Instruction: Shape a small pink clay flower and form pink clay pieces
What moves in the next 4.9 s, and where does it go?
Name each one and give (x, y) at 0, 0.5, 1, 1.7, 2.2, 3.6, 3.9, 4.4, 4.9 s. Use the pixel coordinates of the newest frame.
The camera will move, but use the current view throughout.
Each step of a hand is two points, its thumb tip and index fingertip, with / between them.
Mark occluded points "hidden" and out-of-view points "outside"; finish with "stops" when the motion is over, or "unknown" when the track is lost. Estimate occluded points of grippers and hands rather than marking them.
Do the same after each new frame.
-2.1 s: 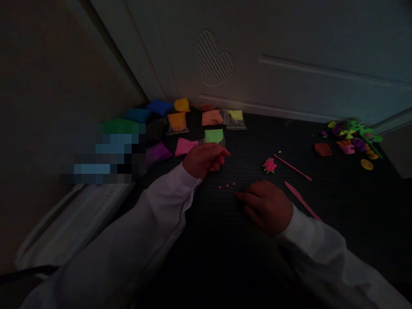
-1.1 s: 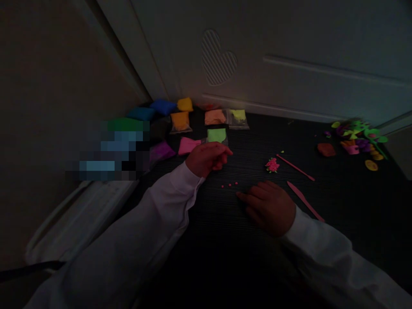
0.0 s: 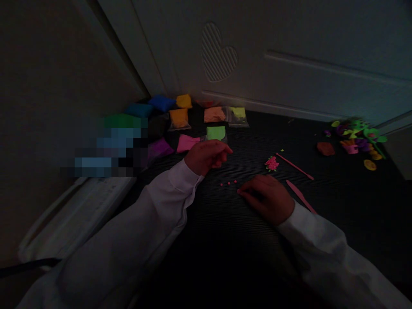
right hand: (244, 195)/(241, 192) (248, 209)/(238, 192) (253, 200)/(242, 183) (249, 205)/(240, 188) (247, 208)/(237, 190) (239, 205)/(234, 180) (239, 204)/(234, 182) (243, 198)/(239, 178) (242, 199)/(238, 179)

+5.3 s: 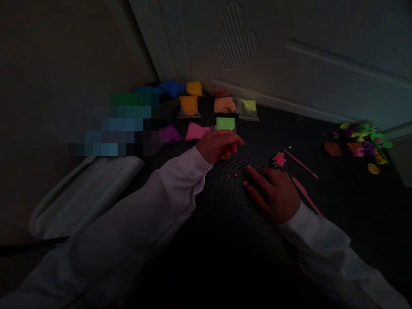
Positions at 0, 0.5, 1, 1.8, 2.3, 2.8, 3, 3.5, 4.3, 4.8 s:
small pink clay piece: hidden (257, 177) (260, 179) (250, 157) (250, 161) (251, 162) (251, 160) (249, 159) (256, 156) (253, 161)
pink clay lump: (242, 142) (243, 143) (242, 143) (247, 155) (247, 158) (248, 161) (248, 158) (248, 155) (249, 156) (249, 161)
left hand: (238, 136)/(242, 143) (238, 137)/(242, 143) (241, 136)/(242, 144) (247, 155)/(249, 161) (246, 158)/(250, 163) (247, 156)/(248, 164) (248, 156)/(249, 162) (248, 155)/(248, 158) (250, 159)/(246, 158) (251, 164)/(249, 163)
right hand: (251, 190)/(248, 169) (262, 182)/(257, 176) (266, 183)/(261, 177) (255, 164)/(253, 154) (254, 167)/(255, 153) (259, 164)/(258, 161) (258, 164)/(258, 161) (255, 167)/(252, 158) (264, 167)/(256, 157) (258, 166)/(254, 161)

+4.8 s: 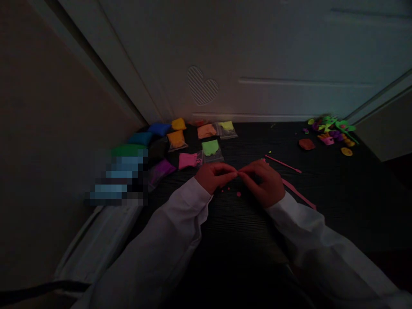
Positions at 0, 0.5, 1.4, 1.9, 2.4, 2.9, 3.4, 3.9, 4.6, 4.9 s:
small pink clay piece: (239, 173) (245, 183) (248, 180) stops
pink clay lump: (236, 173) (231, 163) stops
left hand: (237, 176)/(237, 175) (230, 165)/(232, 165) stops
right hand: (243, 176)/(239, 173) (248, 183)/(246, 183) (258, 188)/(250, 180) (257, 191)/(248, 181) (257, 191)/(248, 182) (256, 187)/(248, 180) stops

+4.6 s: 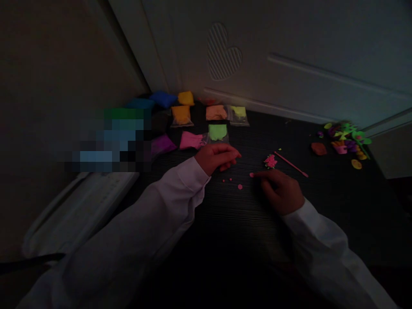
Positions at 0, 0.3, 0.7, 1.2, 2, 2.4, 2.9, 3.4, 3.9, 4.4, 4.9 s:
right hand: (263, 181)/(254, 175) (261, 184)/(253, 175) (259, 185)/(251, 174) (261, 184)/(252, 175) (261, 183)/(253, 175) (261, 182)/(253, 173) (258, 178)/(254, 174) stops

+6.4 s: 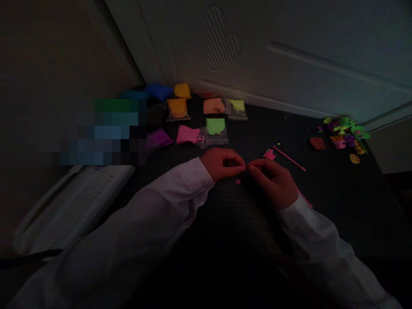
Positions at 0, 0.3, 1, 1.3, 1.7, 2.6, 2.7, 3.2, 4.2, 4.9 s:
small pink clay piece: (247, 167) (246, 167) (248, 165) (246, 166) (246, 167) (247, 167) (246, 169) (244, 181) (242, 181) (248, 171)
left hand: (245, 170)/(245, 170) (245, 170)/(245, 168) (246, 166)/(245, 164) (246, 167)/(244, 165) (245, 168)/(245, 167) (245, 165)/(245, 164) (245, 162)/(245, 161) (242, 156)/(243, 157) (242, 158)/(244, 158) (247, 174)/(247, 172)
right hand: (251, 170)/(247, 167) (250, 170)/(248, 170) (248, 171)/(246, 168) (248, 172)/(245, 171) (247, 173)/(245, 172) (250, 171)/(249, 170) (250, 173)/(249, 173) (249, 181)/(247, 181) (246, 181)/(245, 181) (252, 173)/(252, 174)

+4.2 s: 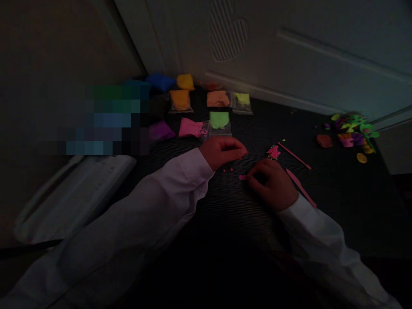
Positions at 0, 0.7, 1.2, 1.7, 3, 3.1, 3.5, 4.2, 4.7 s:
small pink clay piece: (245, 177) (252, 167) (250, 167) (251, 165) (251, 164) (251, 163) (247, 153) stops
left hand: (247, 153)/(248, 154) (251, 170)/(251, 168) (251, 169)/(248, 168) (248, 166)/(250, 166) (251, 166)/(249, 165) (251, 164)/(249, 163) (248, 153)/(245, 153) stops
right hand: (249, 178)/(248, 177) (256, 169)/(256, 170) (259, 167)/(256, 165) (255, 169)/(254, 170) (253, 169)/(252, 168) (254, 169)/(252, 167) (251, 189)/(241, 176) (249, 193)/(240, 179) (246, 195)/(239, 179)

